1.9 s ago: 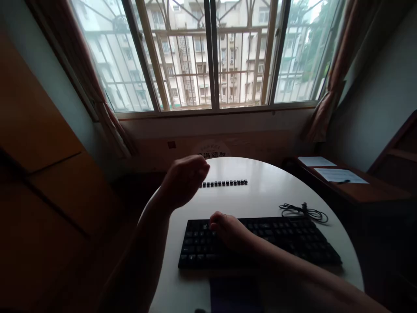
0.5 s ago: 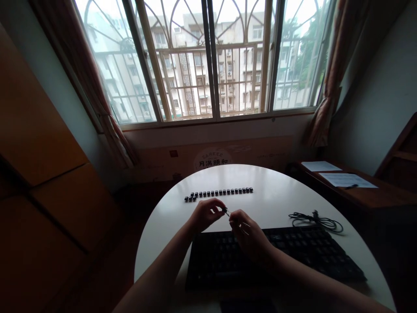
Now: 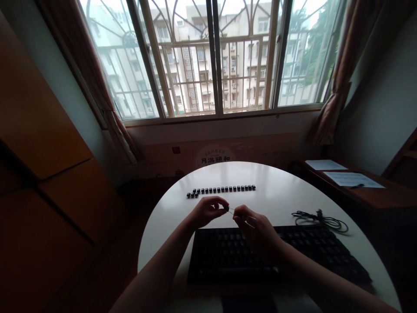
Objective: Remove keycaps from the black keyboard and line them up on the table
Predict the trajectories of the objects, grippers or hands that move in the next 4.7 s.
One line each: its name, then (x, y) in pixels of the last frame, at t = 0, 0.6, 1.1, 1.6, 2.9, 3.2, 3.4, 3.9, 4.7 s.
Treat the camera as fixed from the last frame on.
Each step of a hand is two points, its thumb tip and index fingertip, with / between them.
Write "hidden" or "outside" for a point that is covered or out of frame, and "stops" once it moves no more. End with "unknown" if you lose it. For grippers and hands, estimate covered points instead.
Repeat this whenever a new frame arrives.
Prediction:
black keycap: (227, 209) (192, 193) (200, 199) (205, 202) (202, 196) stops
left hand: (228, 213)/(229, 207) (195, 188)/(196, 184) (202, 200)/(202, 195) (206, 206)/(207, 203) (201, 196)/(204, 194) (201, 196)/(204, 194) (201, 196)/(203, 192) stops

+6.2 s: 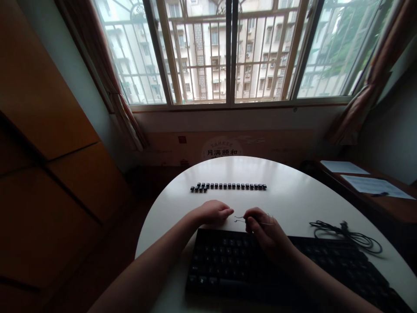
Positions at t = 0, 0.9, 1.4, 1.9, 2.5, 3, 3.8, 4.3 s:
wire keycap puller: (251, 221) (244, 228) (240, 238) (246, 225) (253, 211) (253, 212) (256, 224) (256, 217)
left hand: (234, 212)/(227, 221) (236, 217)/(229, 221) (235, 216)/(228, 221) (236, 208)/(231, 219) (235, 207)/(240, 208) (235, 202)/(238, 193) (236, 205)/(242, 194) (232, 203)/(239, 192)
right hand: (248, 219)/(244, 220) (236, 229)/(237, 237) (230, 242)/(232, 247) unknown

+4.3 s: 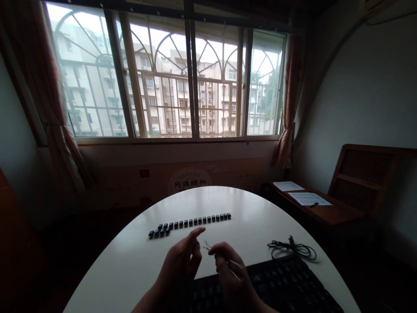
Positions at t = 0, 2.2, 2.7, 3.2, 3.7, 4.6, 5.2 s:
wire keycap puller: (220, 256) (192, 233) (190, 235) (188, 234) (189, 231) (238, 248) (228, 257)
black keycap: (195, 250) (177, 238) (176, 236) (174, 235) stops
right hand: (217, 252)/(210, 255) (179, 240)/(176, 239) (178, 237)/(176, 236) (176, 235)/(176, 232) (178, 231)/(178, 228) (235, 238)/(224, 248) (222, 260)/(219, 262)

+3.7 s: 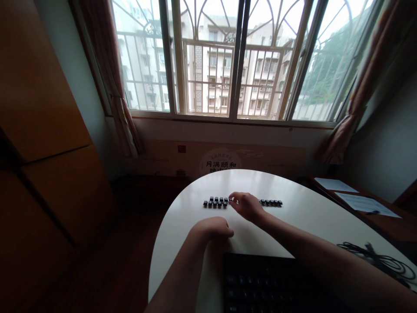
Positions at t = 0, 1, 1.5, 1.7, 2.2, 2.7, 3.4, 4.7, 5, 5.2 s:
wire keycap puller: (242, 204) (333, 236) (313, 241) (310, 255) (295, 246) (287, 246) (282, 266) (286, 244) stops
left hand: (232, 234)/(224, 239) (249, 231)/(236, 238) (259, 240)/(244, 244) (261, 246)/(247, 251) (266, 249)/(249, 254) (271, 254)/(251, 256) (272, 264)/(250, 256) (277, 237)/(264, 238) (276, 233)/(264, 236) (274, 232)/(262, 236)
right hand: (231, 202)/(229, 200) (337, 225)/(304, 231) (308, 242)/(300, 243) (310, 261)/(297, 255) (288, 254)/(284, 254) (280, 248)/(277, 255) (276, 277)/(277, 275) (282, 247)/(280, 248) (284, 250)/(286, 252) (285, 249)/(288, 251)

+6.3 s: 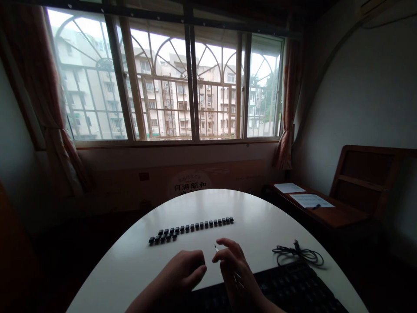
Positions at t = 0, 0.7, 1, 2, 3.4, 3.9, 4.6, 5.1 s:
wire keycap puller: (225, 263) hidden hidden (217, 275) (219, 284) hidden hidden hidden
black keycap: hidden hidden hidden (211, 270) (209, 281) (198, 273) (184, 242) (183, 240)
right hand: (223, 261)/(215, 264) (223, 265)/(215, 268) (221, 269)/(213, 271) (216, 273)/(206, 269) (215, 284)/(205, 279) (201, 277)/(195, 275) (185, 244)/(182, 238) (184, 240)/(184, 238)

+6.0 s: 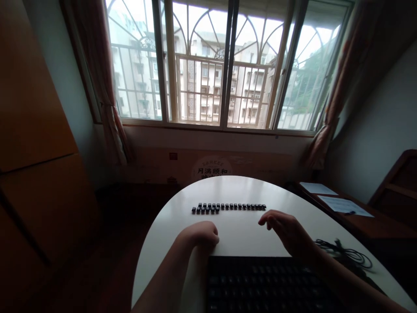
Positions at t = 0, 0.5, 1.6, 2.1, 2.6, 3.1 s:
wire keycap puller: hidden hidden hidden hidden (290, 242) (272, 243)
left hand: (213, 244)/(213, 249) (224, 232)/(225, 237) (230, 230)/(230, 233) (230, 231)/(230, 235) (229, 232)/(230, 236) (232, 236)/(231, 239)
right hand: (267, 217)/(259, 225) (289, 233)/(277, 240) (295, 248)/(279, 250) (309, 250)/(281, 248) (290, 228)/(273, 239) (270, 244)/(265, 248)

